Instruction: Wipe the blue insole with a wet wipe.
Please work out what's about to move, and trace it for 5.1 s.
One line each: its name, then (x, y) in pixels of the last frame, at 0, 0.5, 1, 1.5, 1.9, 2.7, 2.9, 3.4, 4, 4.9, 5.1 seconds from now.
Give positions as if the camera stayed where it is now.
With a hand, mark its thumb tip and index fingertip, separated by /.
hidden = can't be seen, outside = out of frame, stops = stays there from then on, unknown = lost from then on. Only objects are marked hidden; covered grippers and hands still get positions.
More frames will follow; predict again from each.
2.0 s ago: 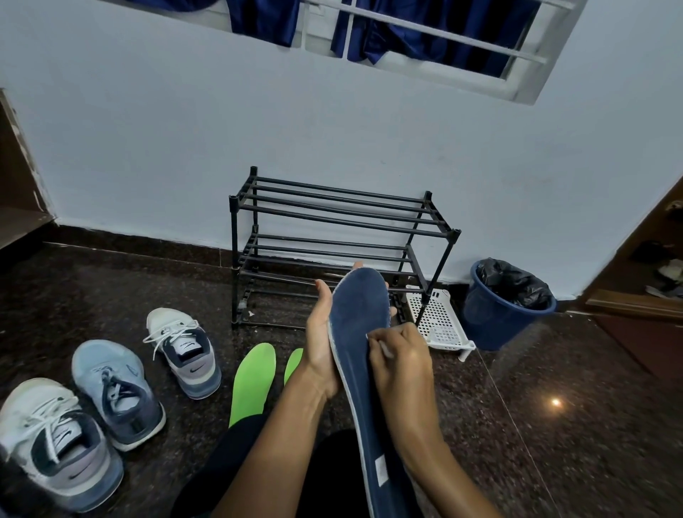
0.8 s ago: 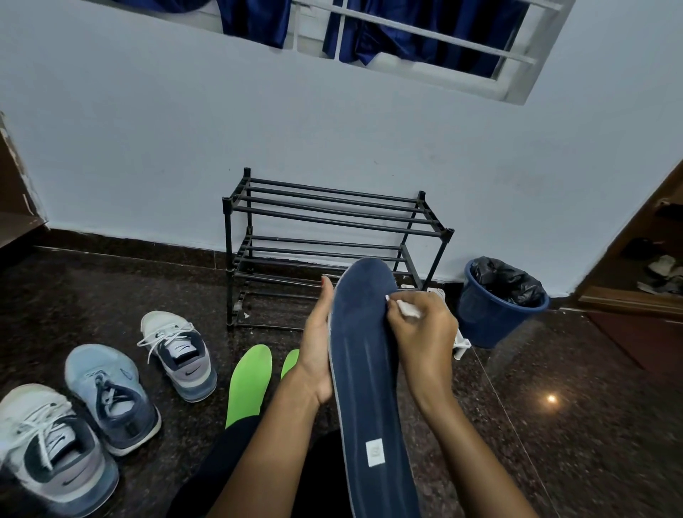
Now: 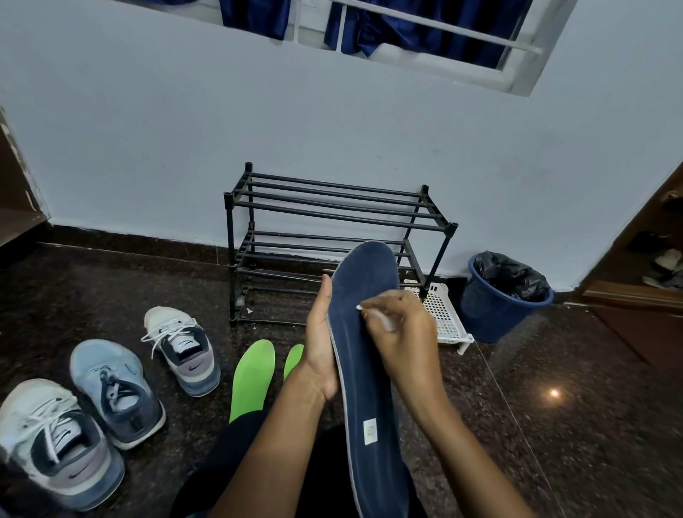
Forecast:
dark blue insole: (365, 368) (358, 377) (358, 374) (358, 375) (357, 372) (361, 369) (355, 369) (357, 368) (357, 367) (356, 367) (344, 370)
folded white wet wipe: (374, 315) (343, 318) (342, 319) (343, 324) (345, 329) (356, 318) (349, 332) (358, 332) (359, 321) (360, 321) (343, 341)
left hand: (334, 276)/(390, 296) (323, 276)/(384, 303) (323, 277)/(388, 302) (321, 279)/(389, 306) (318, 275)/(381, 298) (315, 277)/(386, 297) (314, 278)/(384, 296) (307, 277)/(380, 293) (311, 273)/(378, 300) (310, 275)/(374, 297) (302, 277)/(380, 289)
right hand: (368, 310)/(357, 304) (346, 317)/(335, 310) (343, 320)/(332, 312) (344, 328)/(333, 320) (344, 331)/(335, 324) (354, 320)/(346, 313) (346, 334)/(337, 327) (349, 330)/(345, 325) (355, 319)/(349, 314) (357, 323)/(348, 317) (342, 343)/(334, 334)

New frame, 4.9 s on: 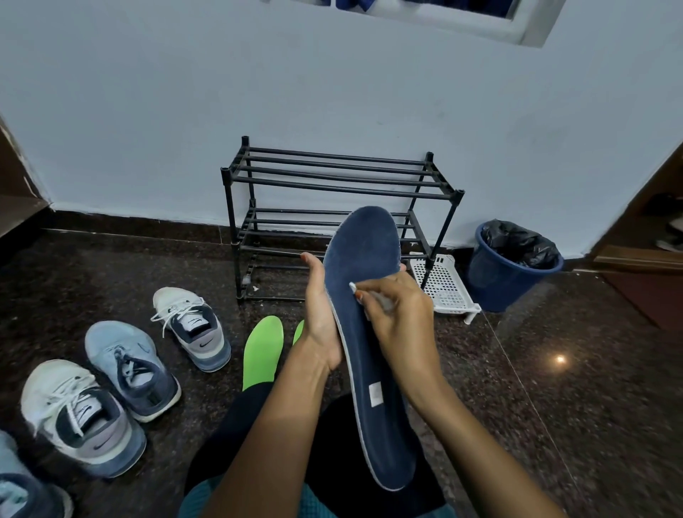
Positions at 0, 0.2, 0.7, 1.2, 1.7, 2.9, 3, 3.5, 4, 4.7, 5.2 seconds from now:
folded white wet wipe: (364, 292) (347, 311) (344, 290) (344, 302) (369, 292) (361, 312) (369, 305) (369, 304) (376, 286) (392, 277) (389, 296)
left hand: (311, 246)/(378, 267) (303, 249)/(384, 259) (312, 246)/(377, 267) (321, 242)/(373, 260) (323, 248)/(386, 268) (323, 249)/(381, 262) (327, 250)/(389, 263) (342, 262)/(395, 266) (345, 268)/(392, 283) (344, 269)/(381, 280) (344, 266)/(403, 265)
right hand: (361, 293)/(352, 288) (346, 313)/(338, 305) (341, 288)/(332, 281) (340, 302)/(331, 294) (368, 292)/(360, 289) (362, 310)/(353, 306) (371, 303)/(363, 299) (371, 305)/(361, 301) (376, 286)/(369, 281) (395, 277)/(388, 271) (390, 297)/(382, 290)

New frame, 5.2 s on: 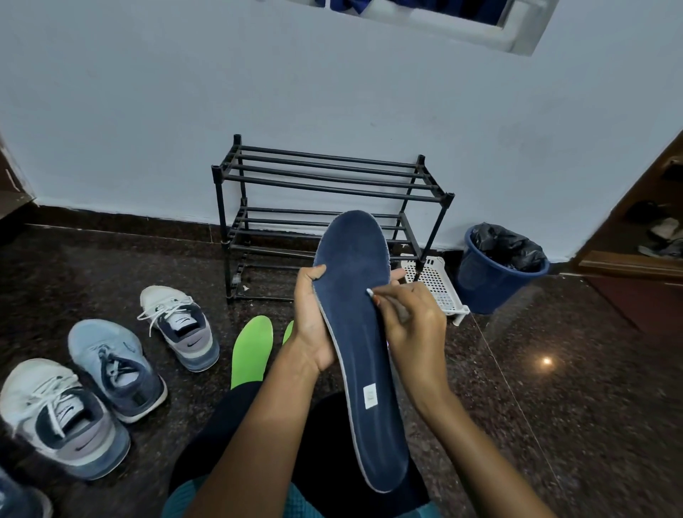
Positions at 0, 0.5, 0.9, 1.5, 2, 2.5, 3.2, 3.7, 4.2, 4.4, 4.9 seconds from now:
dark blue insole: (361, 341) (363, 339) (357, 340) (358, 339) (355, 338) (350, 340) (341, 330) (351, 345) (357, 318) (346, 315) (354, 318)
folded white wet wipe: (378, 296) (380, 291) (370, 305) (368, 298) (365, 300) (352, 302) (340, 337) (371, 307) (377, 281) (357, 303) (368, 294)
left hand: (333, 266)/(392, 266) (331, 264)/(379, 262) (328, 268)/(391, 264) (327, 267)/(379, 264) (325, 267)/(383, 263) (324, 267)/(374, 263) (320, 265)/(371, 255) (324, 246)/(378, 265) (344, 255)/(385, 276) (317, 250)/(379, 268) (328, 258)/(375, 285)
right hand: (379, 297)/(371, 290) (381, 293)/(374, 285) (369, 306)/(361, 299) (368, 299)/(360, 293) (366, 302)/(358, 294) (353, 301)/(343, 295) (338, 334)/(327, 327) (363, 301)/(355, 296) (369, 275)/(367, 264) (358, 304)/(348, 292) (369, 294)/(361, 287)

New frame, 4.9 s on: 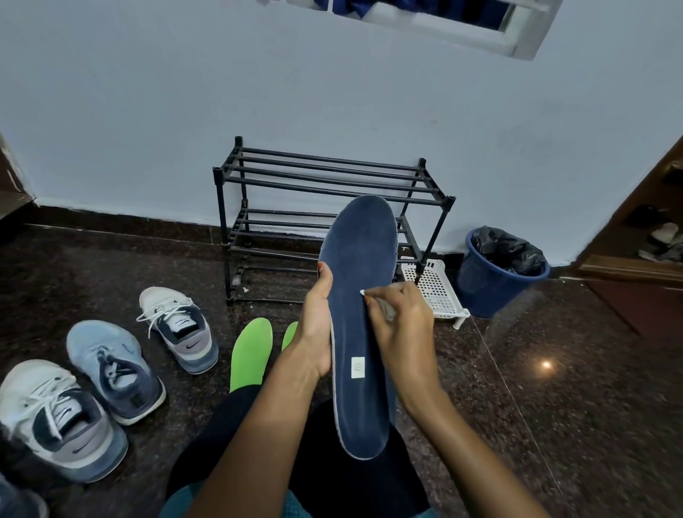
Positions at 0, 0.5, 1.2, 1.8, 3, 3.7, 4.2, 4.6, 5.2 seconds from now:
dark blue insole: (354, 321) (349, 322) (352, 312) (347, 321) (345, 305) (339, 312) (338, 312) (346, 312) (347, 314)
folded white wet wipe: (369, 297) (361, 310) (367, 303) (351, 299) (341, 323) (347, 308) (344, 311) (360, 306) (367, 310)
left hand: (329, 261)/(376, 288) (323, 260)/(381, 284) (314, 258)/(388, 273) (326, 259)/(382, 287) (313, 255)/(391, 272) (310, 253)/(391, 270) (312, 254)/(392, 274) (314, 255)/(394, 271) (317, 257)/(394, 274)
right hand: (370, 297)/(362, 290) (360, 308)/(351, 304) (366, 303)/(358, 299) (351, 296)/(343, 293) (343, 319)/(337, 316) (351, 305)/(345, 306) (349, 308)/(342, 309) (361, 304)/(355, 304) (366, 307)/(358, 305)

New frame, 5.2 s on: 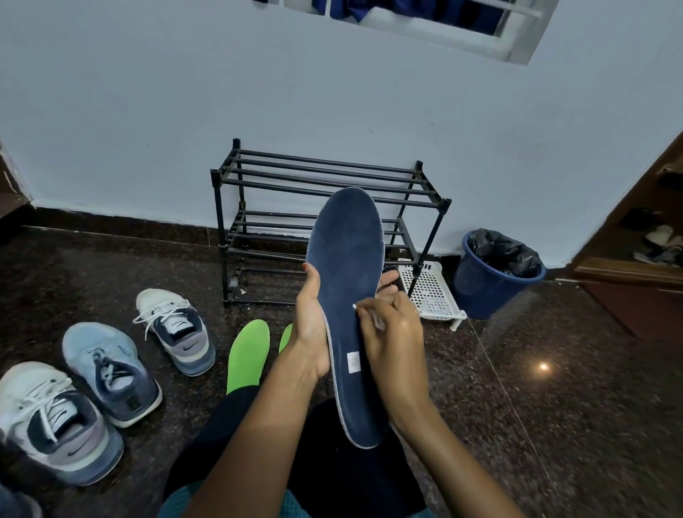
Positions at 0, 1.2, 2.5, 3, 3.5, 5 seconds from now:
dark blue insole: (344, 315) (349, 316) (341, 317) (342, 313) (343, 289) (351, 279)
folded white wet wipe: (363, 311) (366, 295) (356, 305) (359, 335) (337, 309) (355, 300)
left hand: (314, 258)/(390, 276) (318, 263)/(391, 295) (315, 259)/(389, 279) (314, 251)/(377, 268) (319, 256)/(387, 280) (314, 262)/(376, 281)
right hand: (362, 308)/(355, 306) (369, 295)/(361, 291) (353, 302)/(343, 298) (346, 328)/(339, 322) (350, 322)/(333, 298) (351, 299)/(342, 291)

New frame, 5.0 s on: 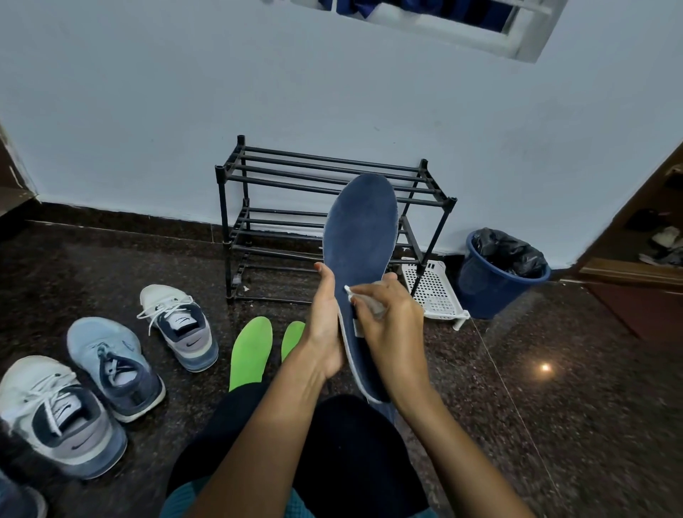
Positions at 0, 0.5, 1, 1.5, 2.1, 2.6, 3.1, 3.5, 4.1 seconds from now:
left hand: (319, 259)/(382, 280) (323, 260)/(387, 282) (323, 261)/(382, 277) (322, 258)/(394, 273) (315, 255)/(391, 265) (342, 267)/(383, 272) stops
right hand: (356, 297)/(347, 289) (353, 299)/(343, 290) (360, 296)/(350, 287) (363, 297)/(352, 288) (365, 292)/(357, 284) (363, 303)/(352, 294) (370, 291)/(363, 282) (367, 309)/(359, 298) (373, 299)/(363, 288)

